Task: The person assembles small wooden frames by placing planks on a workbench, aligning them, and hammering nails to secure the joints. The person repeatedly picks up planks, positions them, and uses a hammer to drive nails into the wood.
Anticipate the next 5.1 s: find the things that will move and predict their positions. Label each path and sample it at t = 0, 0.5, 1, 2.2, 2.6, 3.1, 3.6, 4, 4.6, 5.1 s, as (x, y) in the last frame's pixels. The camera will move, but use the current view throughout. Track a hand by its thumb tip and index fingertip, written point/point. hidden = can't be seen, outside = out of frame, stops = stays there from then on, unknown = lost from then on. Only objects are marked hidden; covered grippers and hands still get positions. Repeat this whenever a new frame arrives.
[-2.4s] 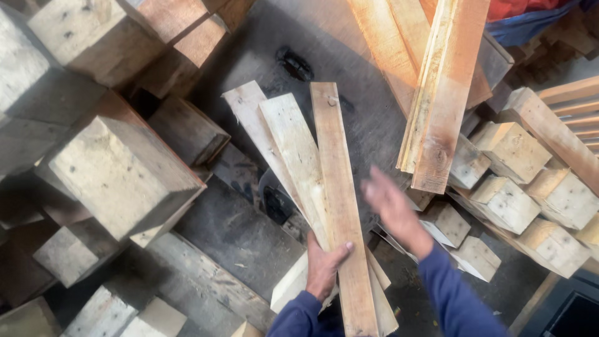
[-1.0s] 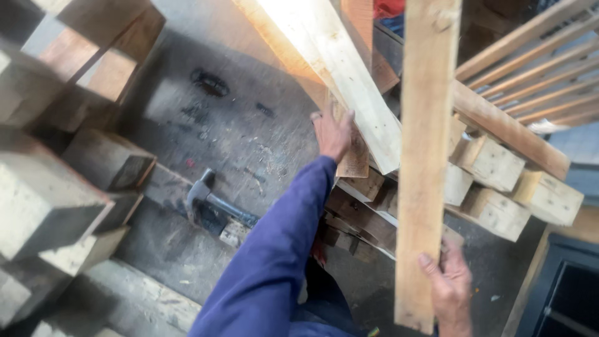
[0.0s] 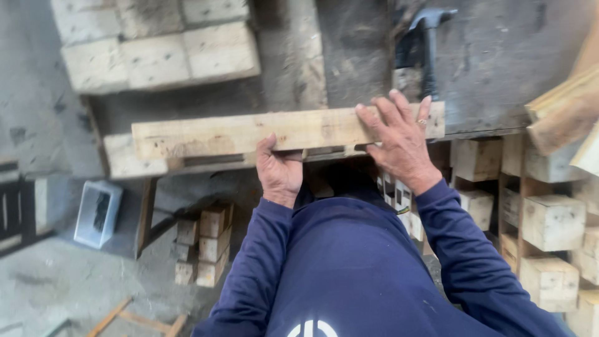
long tan plank with a knot: (285, 131) (283, 131) (266, 142) (298, 137) (309, 126) (311, 133) (268, 166) (206, 86) outside outside
left hand: (270, 134)/(275, 125) (255, 162)/(251, 170) (288, 160)/(280, 122) (203, 157)/(215, 155) (180, 169)/(101, 160) (188, 163)/(113, 163) (316, 180)/(320, 136) (244, 119)/(218, 70) (347, 12)/outside (389, 27)/outside
right hand: (369, 149)/(359, 110) (331, 157)/(326, 116) (403, 147)/(409, 138) (414, 135)/(414, 126) (418, 133)/(417, 126) (411, 139)/(411, 132) (436, 159)/(438, 150) (576, 135)/outside outside outside

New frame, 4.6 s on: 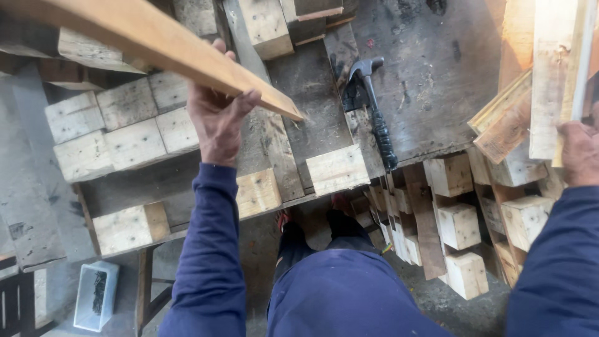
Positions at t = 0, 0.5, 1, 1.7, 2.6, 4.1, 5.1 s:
long tan plank with a knot: (159, 45) (249, 47) (306, 1) outside (383, 70) (238, 202) (254, 202)
white wooden plank: (552, 70) (552, 70) (552, 70) (552, 70) (595, 30) (550, 129) (550, 129)
pale yellowish plank: (578, 66) (382, 49) (365, 5) outside (556, 18) (532, 123) (532, 123)
left hand: (252, 89)/(205, 41) (291, 92)/(251, 28) (316, 102)/(279, 28) (312, 98)/(271, 40) (335, 147)/(316, 73) (324, 208)/(320, 169) (346, 197)/(348, 159)
right hand: (561, 118)/(584, 100) (389, 41)/outside (302, 121)/(299, 95) (366, 76)/(354, 68) (539, 94)/(572, 69) (362, 184)/(375, 163) (364, 184)/(365, 171)

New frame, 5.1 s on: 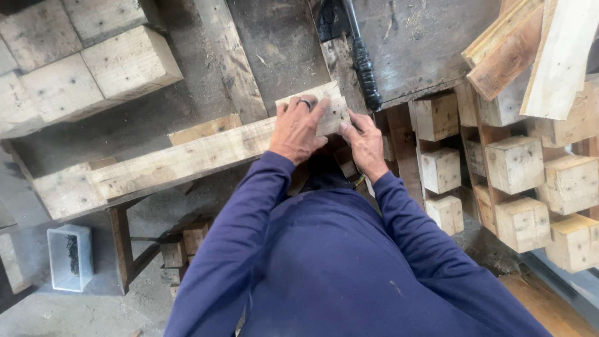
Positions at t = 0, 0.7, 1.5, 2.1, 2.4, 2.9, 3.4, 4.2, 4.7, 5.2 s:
long tan plank with a knot: (220, 150) (223, 140) (217, 115) (218, 105) (212, 95) (219, 118) (218, 139) (216, 146) (218, 150) (219, 151)
pale wooden block: (309, 95) (309, 95) (309, 95) (297, 108) (296, 89) (302, 105) (311, 125) (306, 96) stops
left hand: (324, 141)/(326, 97) (293, 145)/(290, 108) (278, 112)/(266, 72) (271, 100)/(244, 54) (261, 88)/(231, 39) (276, 115)/(262, 70) (282, 141)/(274, 99) (316, 137)/(316, 100) (314, 141)/(317, 103) (317, 142)/(315, 104)
right hand: (344, 126)/(345, 112) (348, 117)/(350, 105) (357, 107)/(366, 88) (275, 87)/(283, 65) (311, 58)/(333, 73) (321, 130)/(326, 79) (334, 133)/(333, 69) (330, 134)/(330, 80) stops

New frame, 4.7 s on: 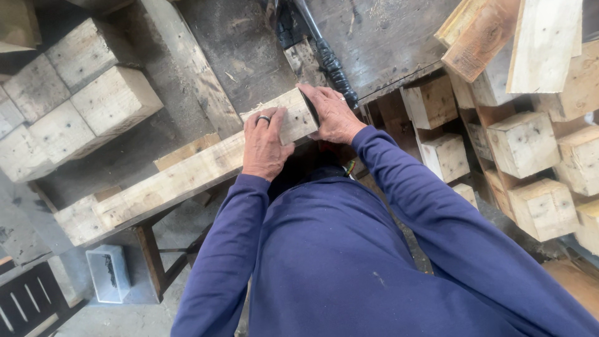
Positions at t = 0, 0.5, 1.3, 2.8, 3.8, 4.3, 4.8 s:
long tan plank with a knot: (210, 163) (211, 164) (210, 165) (209, 160) (149, 156) (149, 156) hidden
left hand: (290, 145)/(284, 108) (294, 145)/(284, 109) (299, 142)/(286, 101) (272, 161)/(243, 125) (187, 286)/(182, 279) outside unknown
right hand: (310, 137)/(299, 85) (310, 137)/(299, 85) (318, 137)/(303, 83) (319, 114)/(322, 103) outside outside unknown

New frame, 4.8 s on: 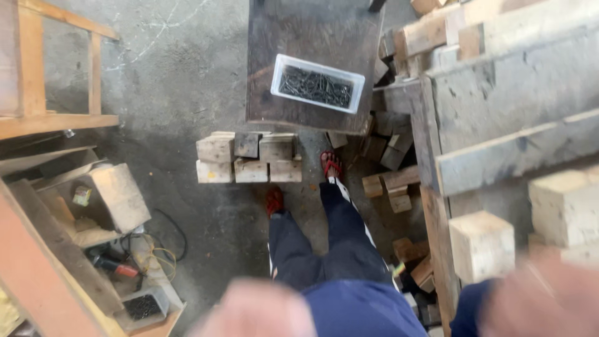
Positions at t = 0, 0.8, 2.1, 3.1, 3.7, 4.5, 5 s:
handful of dark nails: hidden hidden (301, 76) (307, 84) (307, 90) (326, 199) (348, 288)

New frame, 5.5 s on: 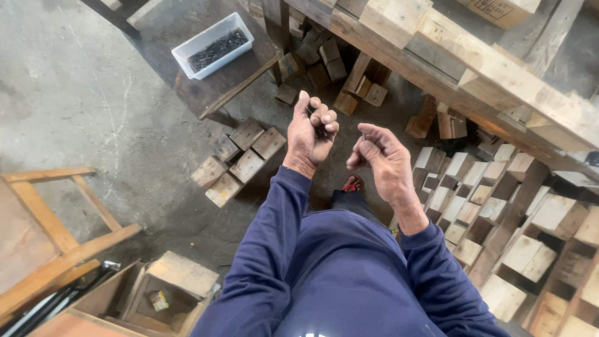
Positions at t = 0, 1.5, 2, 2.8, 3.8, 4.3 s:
handful of dark nails: (319, 126) (446, 168) (510, 171) (582, 151) (583, 137) (573, 130)
claw hammer with black grip: hidden (595, 141) (595, 141) (595, 141) (592, 129) (589, 195)
left hand: (301, 92)/(314, 106) (439, 135)/(462, 145) (523, 148)/(547, 148) outside (593, 142)/(589, 138) (583, 136)/(575, 133)
right hand: (363, 143)/(359, 129) (494, 173)/(489, 168) (586, 201)/(586, 196) outside outside (593, 200)/(586, 204)

